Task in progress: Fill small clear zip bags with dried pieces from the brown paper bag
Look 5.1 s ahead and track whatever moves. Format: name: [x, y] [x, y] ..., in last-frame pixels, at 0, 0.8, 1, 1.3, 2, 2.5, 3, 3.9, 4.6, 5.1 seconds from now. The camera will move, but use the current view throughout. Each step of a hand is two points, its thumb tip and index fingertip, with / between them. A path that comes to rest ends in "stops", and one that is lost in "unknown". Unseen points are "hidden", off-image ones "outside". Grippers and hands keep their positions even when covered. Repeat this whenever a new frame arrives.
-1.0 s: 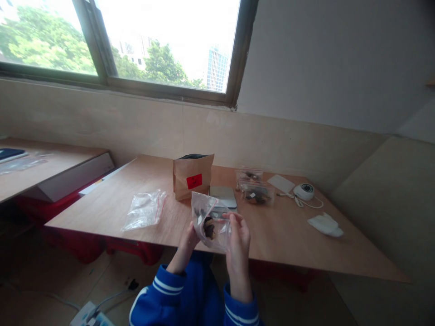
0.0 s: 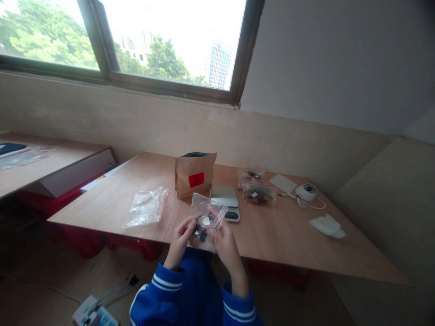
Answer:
clear zip bag: [207, 223] [203, 221] [200, 217] [197, 214] [193, 215] [193, 216] [205, 220] [205, 223] [194, 213] [195, 212]
tan and dark dried pieces: hidden [211, 220] [213, 216] [217, 211] [200, 153] hidden hidden hidden hidden hidden
tan and dark dried pieces: hidden hidden hidden hidden hidden hidden hidden [211, 222] [214, 215] [218, 214]
left hand: [196, 221]/[201, 216] [191, 216]/[198, 213] [190, 217]/[197, 213] [188, 219]/[194, 214] [183, 223]/[185, 214] [183, 222]/[186, 212] [193, 233]/[199, 215] [199, 227]/[201, 213] [192, 224]/[193, 213] [192, 225]/[194, 213]
right hand: [206, 226]/[209, 209] [208, 223]/[210, 216] [214, 219]/[216, 213] [221, 214]/[223, 208] [200, 154]/[198, 151] [211, 189]/[205, 185] [208, 222]/[216, 214] [208, 221]/[211, 214] [215, 218]/[221, 210] [214, 215]/[222, 209]

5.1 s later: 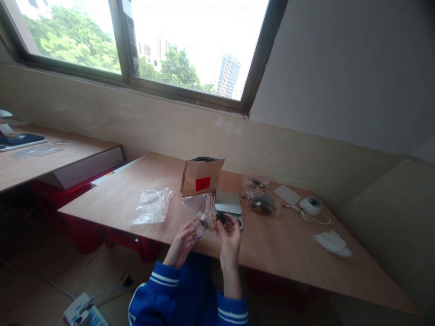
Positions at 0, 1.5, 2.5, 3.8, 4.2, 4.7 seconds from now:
clear zip bag: [200, 216] [191, 213] [191, 212] [200, 214] [199, 215] [195, 211]
tan and dark dried pieces: [223, 219] [207, 154] hidden hidden hidden hidden
dark dried piece: [204, 223] [193, 220] [194, 220] [201, 217] [201, 215] [204, 212]
left hand: [196, 228]/[198, 217] [186, 225]/[186, 214] [186, 227]/[188, 213] [193, 224]/[190, 224] [194, 224]/[192, 225] [184, 219]/[183, 219]
right hand: [219, 220]/[227, 215] [206, 156]/[207, 148] [211, 186]/[206, 188] [197, 224]/[195, 213] [199, 217]/[195, 211] [203, 215]/[205, 211]

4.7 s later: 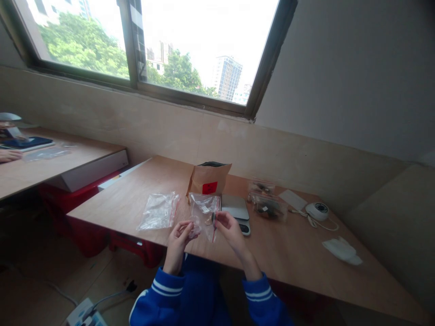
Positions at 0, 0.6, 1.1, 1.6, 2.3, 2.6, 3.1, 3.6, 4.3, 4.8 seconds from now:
clear zip bag: [204, 216] [197, 215] [194, 216] [206, 216] [217, 229] [216, 231] [218, 223] [161, 206] stops
dark dried piece: [213, 217] [216, 160] hidden hidden hidden hidden hidden hidden hidden hidden
left hand: [194, 225]/[192, 224] [191, 224]/[188, 223] [190, 224]/[186, 224] [199, 228]/[196, 227] [201, 217]/[203, 218] [201, 207]/[202, 217] [203, 224]/[201, 222] [148, 209]/[144, 206] [165, 209]/[164, 202] [215, 228]/[217, 225]
right hand: [213, 221]/[214, 216] [218, 160]/[220, 155] [217, 166]/[213, 161] [211, 226]/[221, 215] [223, 236]/[229, 223] [229, 234]/[226, 223] [228, 230]/[230, 222] [265, 232]/[258, 230] [271, 206]/[269, 199] [281, 209]/[277, 208]

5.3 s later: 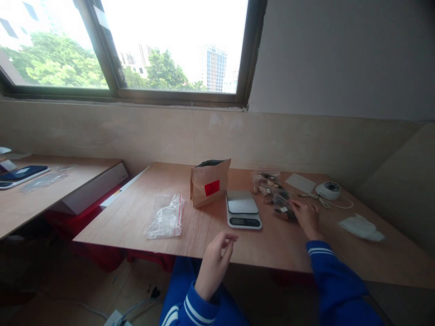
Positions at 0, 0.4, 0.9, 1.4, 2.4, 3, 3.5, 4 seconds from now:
clear zip bag: [285, 206] [254, 206] [208, 227] [209, 231] [209, 235] [225, 231] [212, 213] [215, 217]
left hand: [233, 241]/[238, 241] [224, 230]/[227, 227] [214, 227]/[216, 235] [214, 230]/[215, 240] [219, 234]/[219, 245] [199, 229]/[210, 230] [201, 208]/[206, 204] [203, 209]/[208, 206]
right hand: [293, 202]/[291, 201] [259, 201]/[257, 201] [216, 229]/[213, 229] [217, 233]/[212, 233] [221, 231]/[218, 237] [241, 217]/[237, 217] [221, 213]/[215, 207] [216, 214]/[208, 205]

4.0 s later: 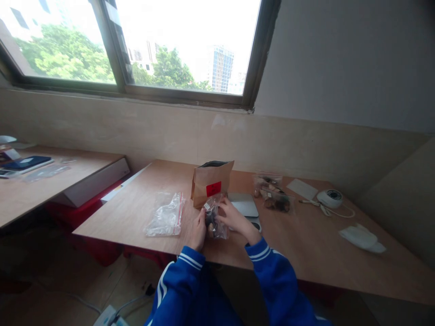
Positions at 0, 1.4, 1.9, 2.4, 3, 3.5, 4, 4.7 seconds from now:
tan and dark dried pieces: hidden [229, 193] [222, 160] hidden hidden hidden hidden hidden
tan and dark dried pieces: hidden hidden hidden hidden hidden [211, 224] [219, 195] [229, 156]
right hand: [216, 216]/[209, 206] [226, 196]/[223, 191] [220, 162]/[217, 157] [219, 166]/[215, 165] [219, 211]/[215, 216] [213, 223]/[205, 215] unknown

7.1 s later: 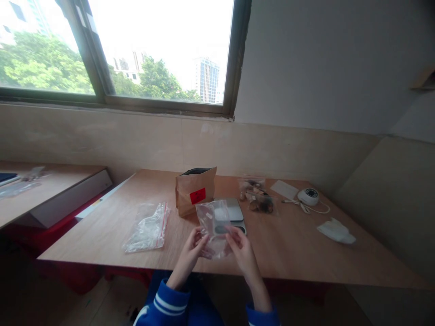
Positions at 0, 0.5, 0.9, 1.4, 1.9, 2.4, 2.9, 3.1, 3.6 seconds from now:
clear zip bag: [214, 229] [148, 220] [152, 223] [148, 227] stops
clear zip bag: [262, 204] [259, 201] [262, 200] [217, 247] [198, 233] [200, 238] [221, 237] [216, 234] [198, 215]
left hand: [207, 232]/[206, 230] [136, 224]/[131, 221] [151, 222]/[150, 217] [212, 236]/[209, 239] [206, 236]/[203, 244] [207, 243]/[207, 250] [194, 242]/[196, 255] [186, 232]/[195, 235] [189, 211]/[200, 209]
right hand: [228, 234]/[225, 228] [253, 206]/[256, 199] [264, 199]/[263, 197] [235, 229]/[230, 227] [206, 244]/[202, 241] [211, 247]/[203, 248] [243, 230]/[238, 230] [234, 221]/[228, 221] [205, 218]/[199, 215]

